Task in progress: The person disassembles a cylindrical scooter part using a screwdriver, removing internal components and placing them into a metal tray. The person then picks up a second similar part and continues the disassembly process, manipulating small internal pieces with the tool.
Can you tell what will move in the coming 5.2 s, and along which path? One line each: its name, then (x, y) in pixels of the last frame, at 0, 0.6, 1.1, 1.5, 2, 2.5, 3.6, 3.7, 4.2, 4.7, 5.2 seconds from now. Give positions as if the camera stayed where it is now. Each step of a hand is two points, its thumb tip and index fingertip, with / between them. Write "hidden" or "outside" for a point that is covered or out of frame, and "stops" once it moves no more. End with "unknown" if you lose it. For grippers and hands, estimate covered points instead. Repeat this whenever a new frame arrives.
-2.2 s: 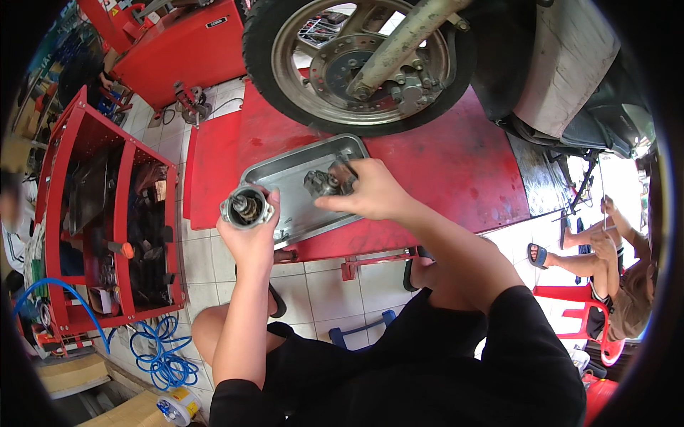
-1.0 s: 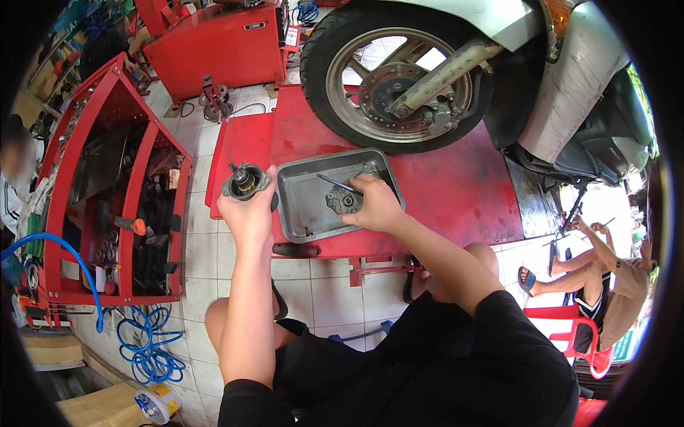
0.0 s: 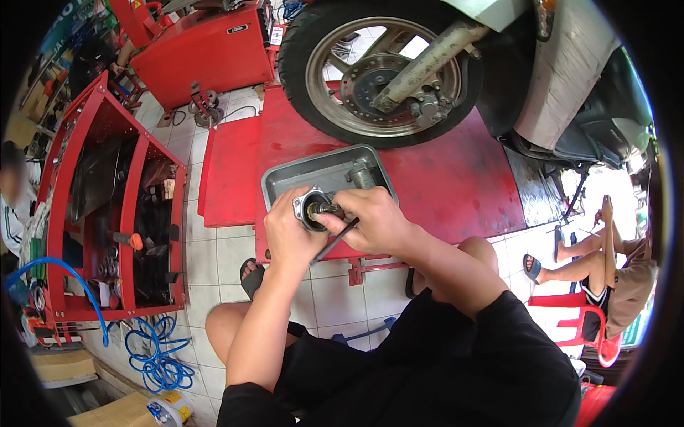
cylindrical metal motor housing: (310, 210) (323, 210) (328, 213) (334, 215) (344, 215) (345, 220) (324, 232) (306, 223) (250, 192) (227, 205) (240, 195)
motor armature: (318, 210) (330, 209) (337, 212) (344, 213) (353, 210) (352, 218) (476, 141) (453, 142) (309, 183) (294, 209) (285, 215)
long black screwdriver shaft: (336, 240) (350, 229) (358, 231) (364, 232) (377, 225) (366, 246) (495, 158) (458, 172) (342, 196) (284, 178) (309, 172)
left hand: (324, 210)/(312, 193) (336, 208)/(327, 191) (338, 214)/(333, 200) (348, 212)/(340, 200) (353, 217)/(347, 204) (355, 225)/(349, 205) (334, 256)/(329, 230) (316, 242)/(308, 220) (260, 204)/(248, 193) (241, 212)/(228, 203) (260, 201)/(241, 191)
right hand: (323, 218)/(347, 216) (337, 209)/(357, 216) (331, 213)/(351, 211) (338, 218)/(362, 218) (348, 212)/(371, 218) (347, 229)/(370, 222) (491, 132)/(483, 155) (471, 123)/(466, 145) (320, 164)/(328, 183) (284, 191)/(304, 191) (309, 187)/(323, 191)

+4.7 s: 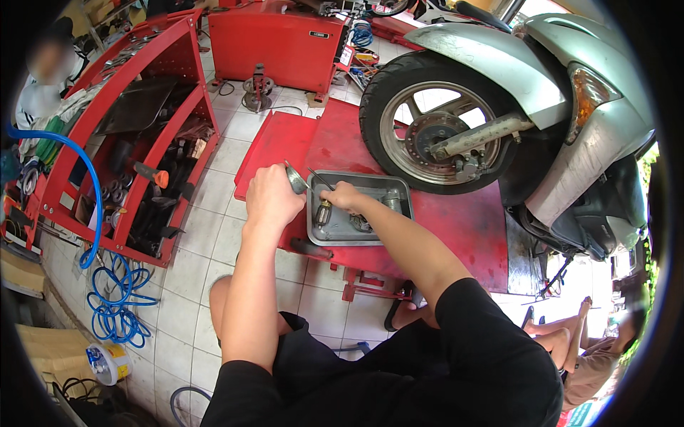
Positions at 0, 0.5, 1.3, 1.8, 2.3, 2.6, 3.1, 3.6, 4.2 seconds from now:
cylindrical metal motor housing: (294, 179) (305, 176) (327, 195) (323, 195) (328, 190) stops
motor end cap with brushes: (360, 222) (360, 222) (360, 222) (360, 222) (365, 223) (367, 215) (368, 190) (371, 183) (369, 190)
long black screwdriver shaft: (324, 181) (354, 184) (410, 214) (409, 215) (412, 211) (412, 214) (417, 223) (420, 218) (384, 250)
left hand: (298, 192)/(287, 180) (315, 190)/(299, 175) (326, 204)/(316, 175) (323, 202)/(317, 186) (343, 226)/(359, 211) (354, 223)/(364, 204) (339, 169)/(364, 174) (361, 195)/(364, 173) (357, 206)/(355, 179)
right hand: (321, 193)/(335, 201) (351, 197)/(358, 205) (420, 231)/(421, 230) (415, 232)/(418, 229) (420, 229)/(421, 226) (418, 227)/(419, 223) (419, 219)/(410, 208) (425, 216)/(408, 212) (395, 250)/(375, 256)

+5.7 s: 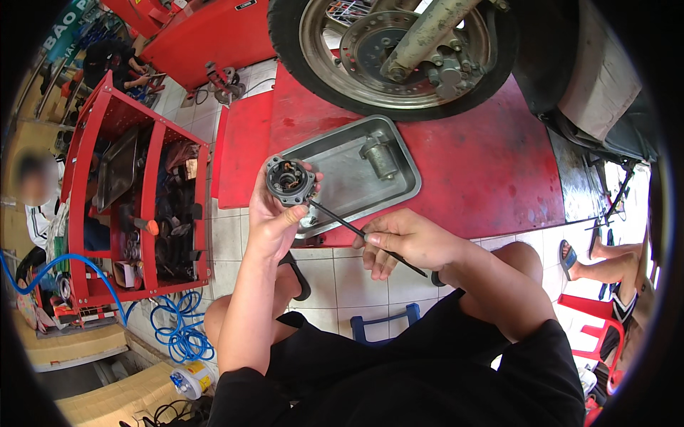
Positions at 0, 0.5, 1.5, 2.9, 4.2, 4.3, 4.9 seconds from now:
motor end cap with brushes: (290, 180) (307, 183) (324, 191) (326, 191) (323, 193) (324, 194) (329, 197)
long black screwdriver shaft: (367, 237) (370, 235) (376, 277) (374, 275) (372, 280) (373, 284) (375, 290)
left hand: (310, 211)/(286, 156) (327, 220)/(295, 155) (326, 226)/(320, 164) (326, 224)/(321, 166) (321, 227)/(323, 168) (322, 229)/(324, 169) (326, 229)/(330, 172)
right hand: (370, 237)/(359, 250) (374, 247)/(373, 238) (373, 278)/(350, 271) (366, 275)/(358, 273) (373, 291)/(348, 276) (372, 296)/(354, 278) (370, 292)/(352, 282)

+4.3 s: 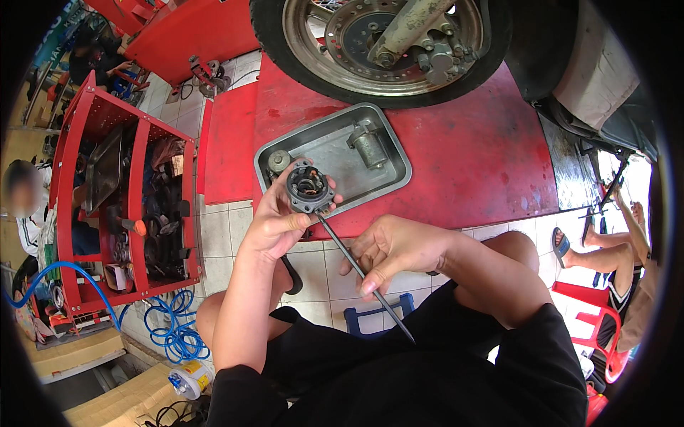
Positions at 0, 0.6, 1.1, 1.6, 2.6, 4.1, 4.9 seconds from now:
motor end cap with brushes: (309, 188) (316, 190) (313, 188) (304, 179) (292, 185) (282, 169) (307, 181)
long black screwdriver shaft: (366, 278) (367, 284) (367, 279) (368, 249) (372, 206) (363, 216) (379, 235)
left hand: (310, 223)/(311, 159) (315, 223)/(317, 163) (315, 223)/(314, 163) (303, 193)/(310, 165) (294, 176)/(295, 175) (277, 189)/(286, 154) (327, 213)/(299, 153)
right hand: (365, 291)/(345, 272) (363, 287)/(344, 277) (360, 278)/(349, 277) (352, 254)/(348, 251) (356, 204)/(357, 215) (363, 217)/(349, 222) (373, 249)/(376, 238)

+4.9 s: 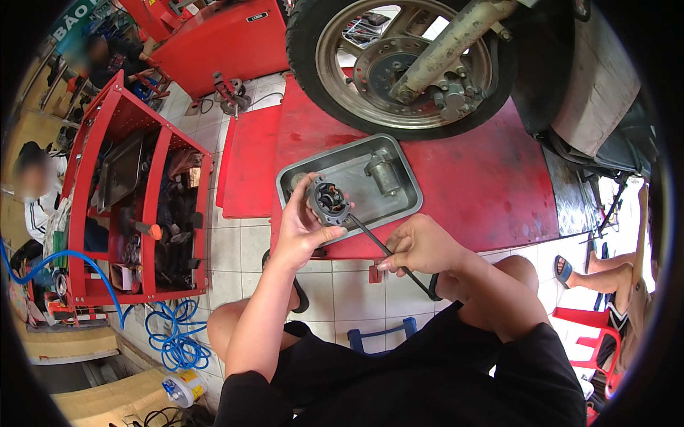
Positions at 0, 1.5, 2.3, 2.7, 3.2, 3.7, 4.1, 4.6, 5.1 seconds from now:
motor end cap with brushes: (329, 202) (332, 204) (311, 195) (314, 195) (316, 197) (321, 200) (322, 200) stops
long black screwdriver shaft: (391, 255) (384, 275) (372, 259) (375, 260) (380, 260) (382, 264) stops
left hand: (347, 232)/(323, 176) (336, 225)/(334, 186) (308, 215)/(314, 175) (311, 215)/(317, 175) (314, 215)/(317, 176) (321, 221)/(323, 179) (322, 220)/(323, 180) (325, 221)/(325, 181) (330, 222)/(331, 182)
right hand: (386, 268)/(388, 258) (366, 259)/(374, 271) (381, 272)/(366, 267) (382, 272)/(367, 266) (381, 278)/(374, 267) (382, 273)/(368, 267) (379, 272)/(370, 271) (381, 265)/(372, 272) (386, 268)/(373, 262)

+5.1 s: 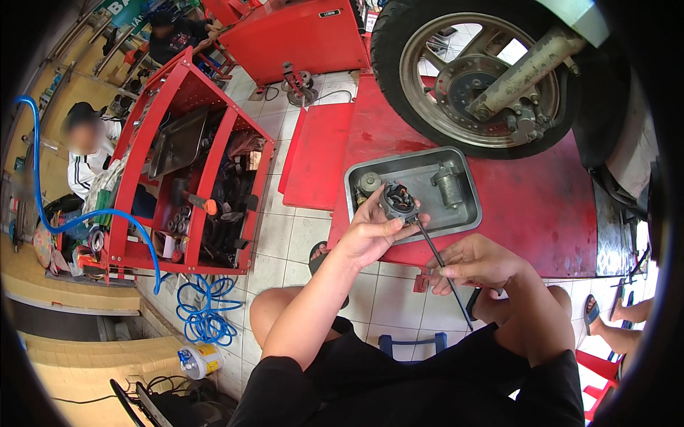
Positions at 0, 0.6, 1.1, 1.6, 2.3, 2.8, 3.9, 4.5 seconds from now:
motor end cap with brushes: (400, 202) (402, 203) (402, 205) (405, 208) (400, 205) (425, 215) (307, 156) (312, 153)
long black screwdriver shaft: (445, 273) (448, 279) (452, 280) (447, 281) (450, 274) (465, 236) (437, 203) hidden
left hand: (400, 223)/(403, 185) (403, 224)/(405, 188) (400, 225)/(405, 191) (403, 227)/(408, 192) (398, 218)/(407, 191) (418, 225)/(433, 205) (292, 156)/(308, 145) (294, 160)/(313, 141)
right hand: (444, 276)/(430, 269) (443, 276)/(432, 273) (440, 284)/(430, 271) (441, 282)/(429, 263) (437, 274)/(434, 261) (450, 237)/(454, 225) (419, 218)/(424, 217) (420, 213)/(433, 210)

